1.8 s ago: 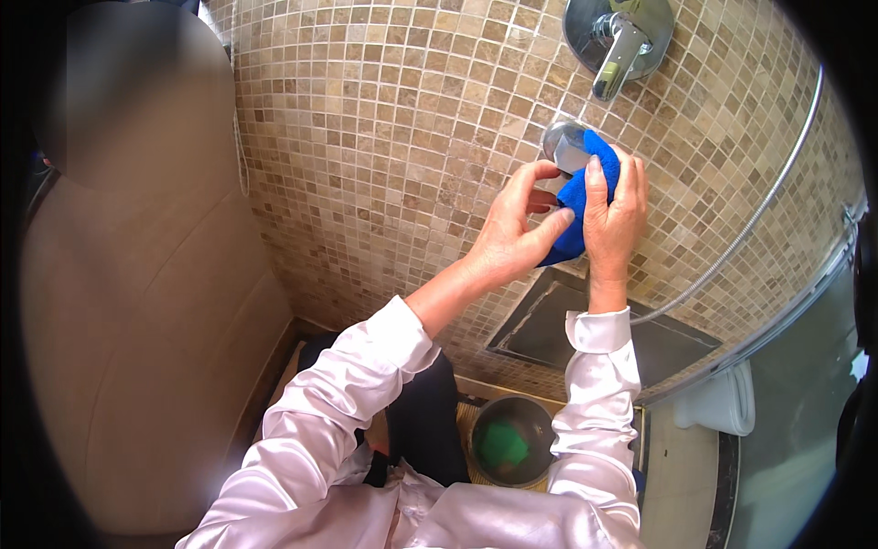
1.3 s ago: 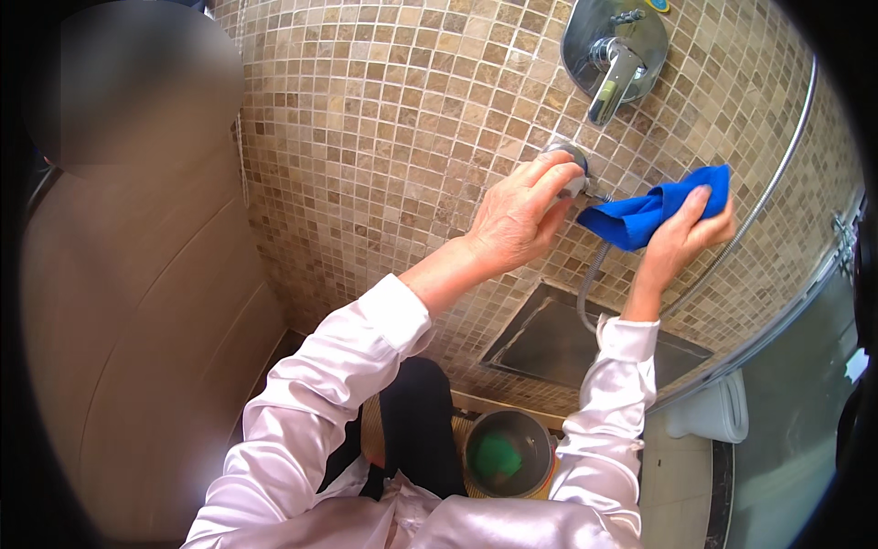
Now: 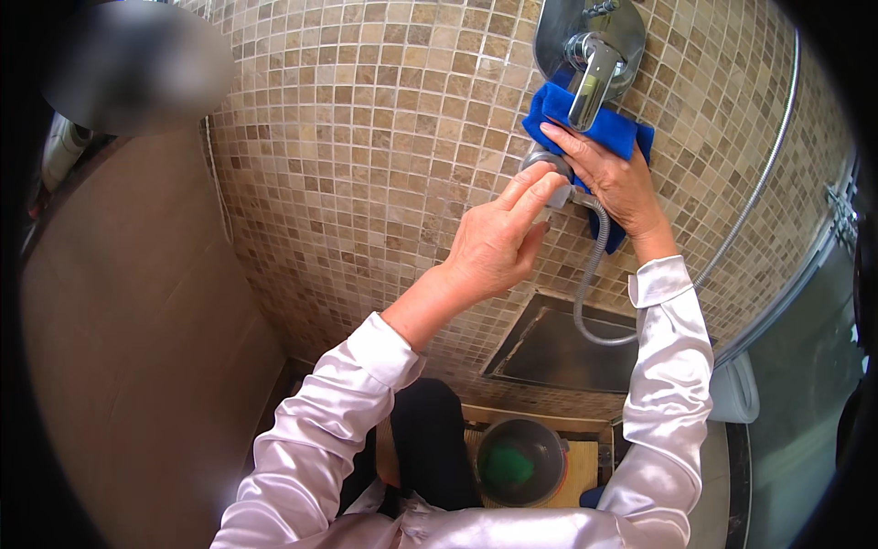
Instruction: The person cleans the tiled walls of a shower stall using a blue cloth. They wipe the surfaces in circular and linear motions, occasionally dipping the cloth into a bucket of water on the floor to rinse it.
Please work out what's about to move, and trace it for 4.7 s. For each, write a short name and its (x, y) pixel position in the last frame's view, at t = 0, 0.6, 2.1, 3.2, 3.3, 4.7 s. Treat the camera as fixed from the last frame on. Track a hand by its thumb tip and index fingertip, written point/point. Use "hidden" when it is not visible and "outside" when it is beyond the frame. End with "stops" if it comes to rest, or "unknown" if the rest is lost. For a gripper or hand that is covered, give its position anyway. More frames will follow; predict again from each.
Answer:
blue cloth: (597, 137) (658, 118) (636, 252) (664, 342) (672, 352) (608, 327)
metal shower hose: (704, 277) (704, 277) (704, 277) (704, 277) (704, 277) (618, 314)
left hand: (528, 226)/(558, 181) (547, 216)/(560, 175) (535, 211)/(562, 173) (529, 222)/(554, 180) (530, 222)/(554, 180) (556, 294)/(550, 300)
right hand: (568, 161)/(548, 128) (627, 94)/(650, 62) (617, 233)/(660, 230) (683, 349)/(706, 337) (696, 366)/(717, 354) (609, 312)/(640, 309)

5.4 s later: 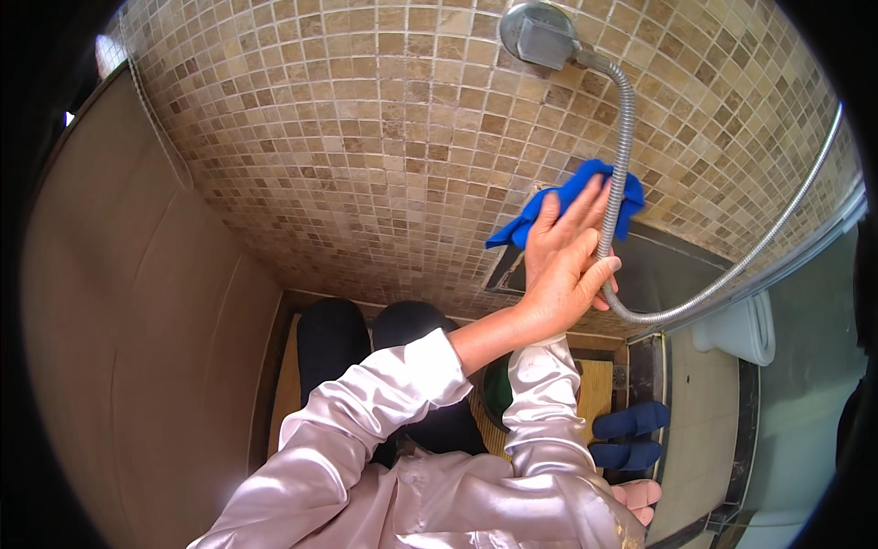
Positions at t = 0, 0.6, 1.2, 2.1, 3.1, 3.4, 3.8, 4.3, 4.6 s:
blue cloth: (576, 203) (507, 139) (566, 337) (586, 217) (539, 177) (530, 159) (510, 185) (510, 188) (493, 192)
metal shower hose: (672, 314) (668, 313) (646, 286) (660, 296) (665, 254) stops
left hand: (615, 262)/(611, 264) (605, 273)/(603, 268) (573, 231)/(580, 229) (563, 295)/(577, 283) (494, 222)/(495, 212) (476, 200)/(477, 187) (462, 225)/(460, 210) (455, 219)/(457, 210) (443, 226)/(443, 217)
right hand: (550, 193)/(604, 179) (448, 161)/(462, 120) (603, 325)/(607, 315) (568, 206)/(620, 183) (520, 182)/(542, 147) (488, 155)/(530, 118) (470, 190)/(496, 157) (471, 190)/(503, 154) (455, 200)/(478, 167)

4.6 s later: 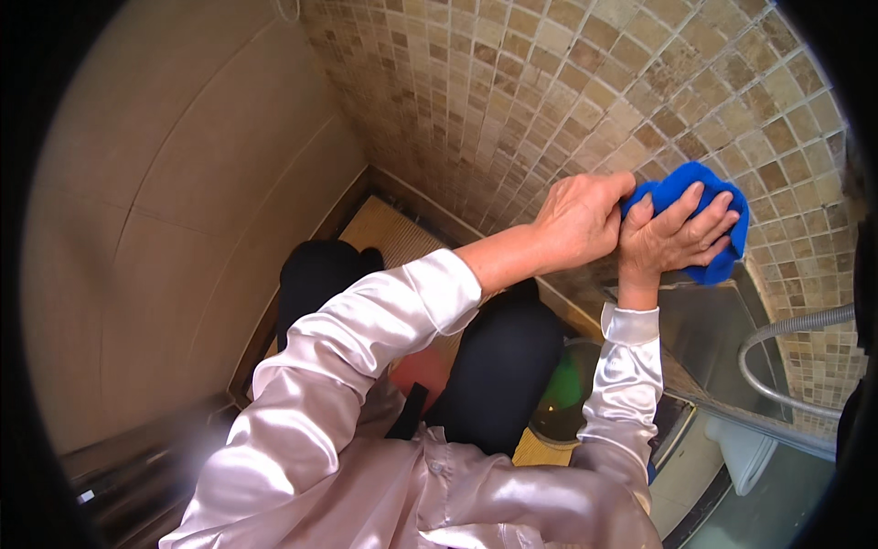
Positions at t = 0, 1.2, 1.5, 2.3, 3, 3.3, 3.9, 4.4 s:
blue cloth: (693, 215) (623, 117) (558, 75) (528, 86) (472, 12) (538, 26) (404, 3) outside
left hand: (615, 208)/(621, 199) (562, 150)/(563, 135) (509, 120)/(506, 112) (482, 134)/(483, 119) (459, 85)/(440, 49) (512, 104)/(488, 59) (402, 48)/(388, 36) (429, 40)/(388, 30)
right hand: (648, 193)/(695, 179) (568, 115)/(576, 61) (505, 88)/(489, 32) (486, 96)/(467, 57) (453, 36)/outside (508, 45)/outside (387, 35)/outside (416, 41)/(385, 6)

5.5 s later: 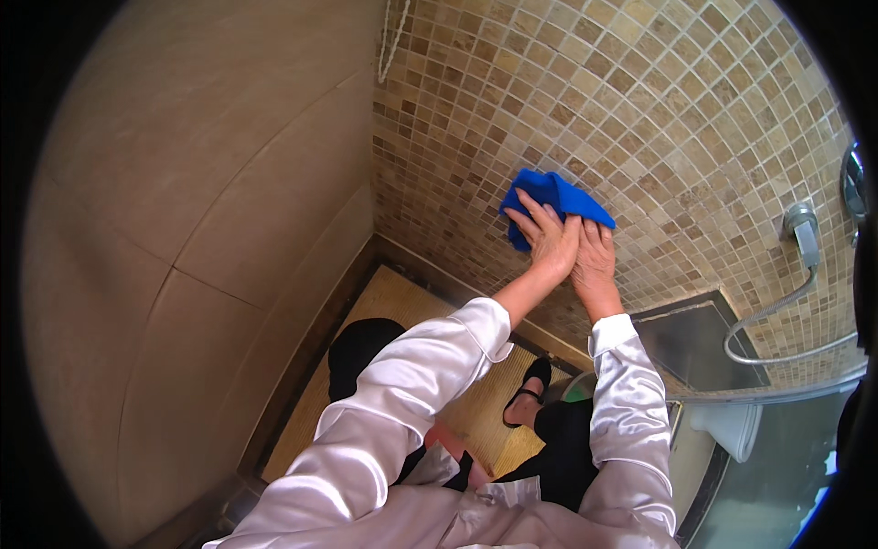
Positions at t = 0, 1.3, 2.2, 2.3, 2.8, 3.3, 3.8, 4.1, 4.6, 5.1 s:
blue cloth: (551, 203) (602, 250) (602, 278) (596, 282) (625, 282) (650, 274) (596, 298) (578, 298) (639, 279) (687, 279)
left hand: (579, 205)/(512, 190) (595, 231)/(613, 244) (603, 261)/(609, 281) (591, 269)/(598, 281) (617, 268)/(620, 279) (643, 257)/(639, 287) (600, 289)/(588, 305) (587, 296)/(578, 307) (641, 277)/(629, 295) (684, 273)/(649, 283)
right hand: (564, 240)/(555, 207) (598, 282)/(600, 262) (598, 300)/(608, 280) (592, 302)/(604, 284) (622, 298)/(637, 289) (649, 287)/(669, 281) (593, 312)/(607, 305) (583, 316)/(597, 307) (648, 299)/(661, 295) (656, 296)/(677, 294)

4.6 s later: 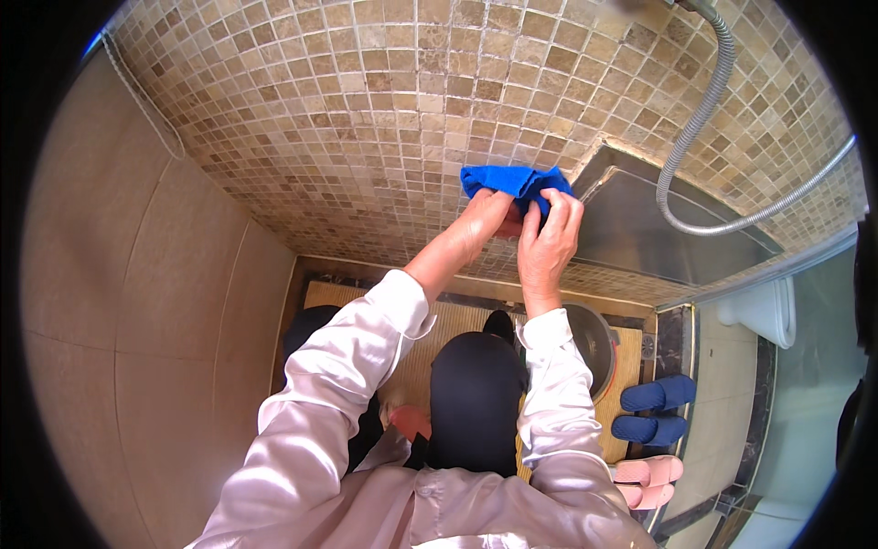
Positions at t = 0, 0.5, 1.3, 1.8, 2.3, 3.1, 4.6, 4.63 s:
blue cloth: (516, 185) (559, 155) (552, 137) (643, 122) (699, 143) (654, 69) (623, 173) (629, 176)
left hand: (516, 182)/(523, 209) (547, 150)/(526, 183) (544, 151)/(522, 149) (572, 195)/(586, 124) unknown
right hand: (536, 203)/(549, 191) (521, 196)/(538, 179) (550, 175)/(539, 156) (580, 125)/(625, 94) (667, 126)/(710, 123) (599, 73)/(641, 43) (594, 161)/(641, 163) (601, 162)/(648, 166)

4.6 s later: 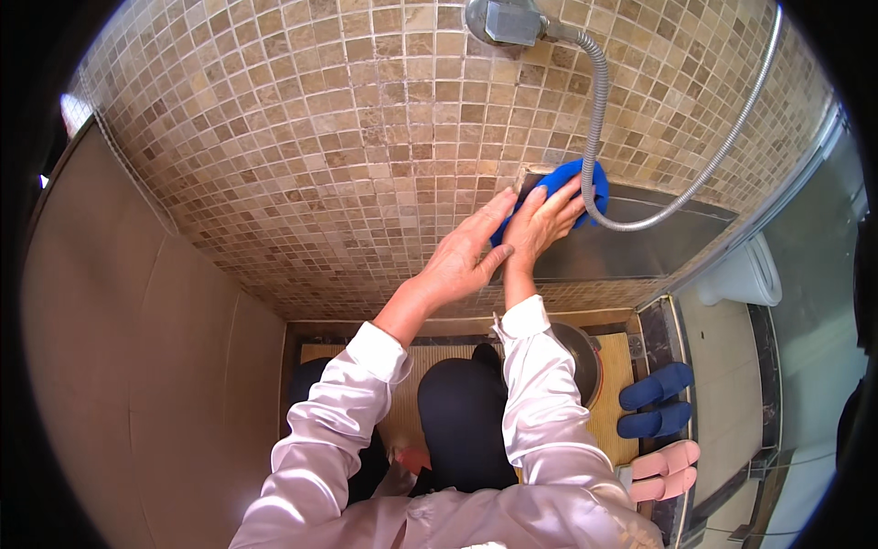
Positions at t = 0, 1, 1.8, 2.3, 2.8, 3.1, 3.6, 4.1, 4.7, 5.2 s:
blue cloth: (565, 192) (568, 240) (526, 237) (537, 235) (544, 236) (540, 234) (545, 236) (527, 277) (551, 262) (578, 256)
left hand: (504, 248)/(511, 194) (516, 263)/(527, 206) (505, 265)/(489, 239) (518, 256)/(506, 251) (520, 253)/(508, 249) (523, 258)/(510, 249) (526, 258)/(511, 251) (516, 299)/(511, 294) (535, 274)/(534, 277) (540, 269)/(551, 275)
right hand: (538, 187)/(582, 178) (555, 227)/(590, 232) (517, 217)/(552, 224) (528, 222)/(533, 217) (532, 221)/(536, 216) (527, 221)/(532, 217) (532, 227)/(552, 225) (517, 263)/(544, 264) (534, 253)/(566, 262) (536, 252)/(584, 245)

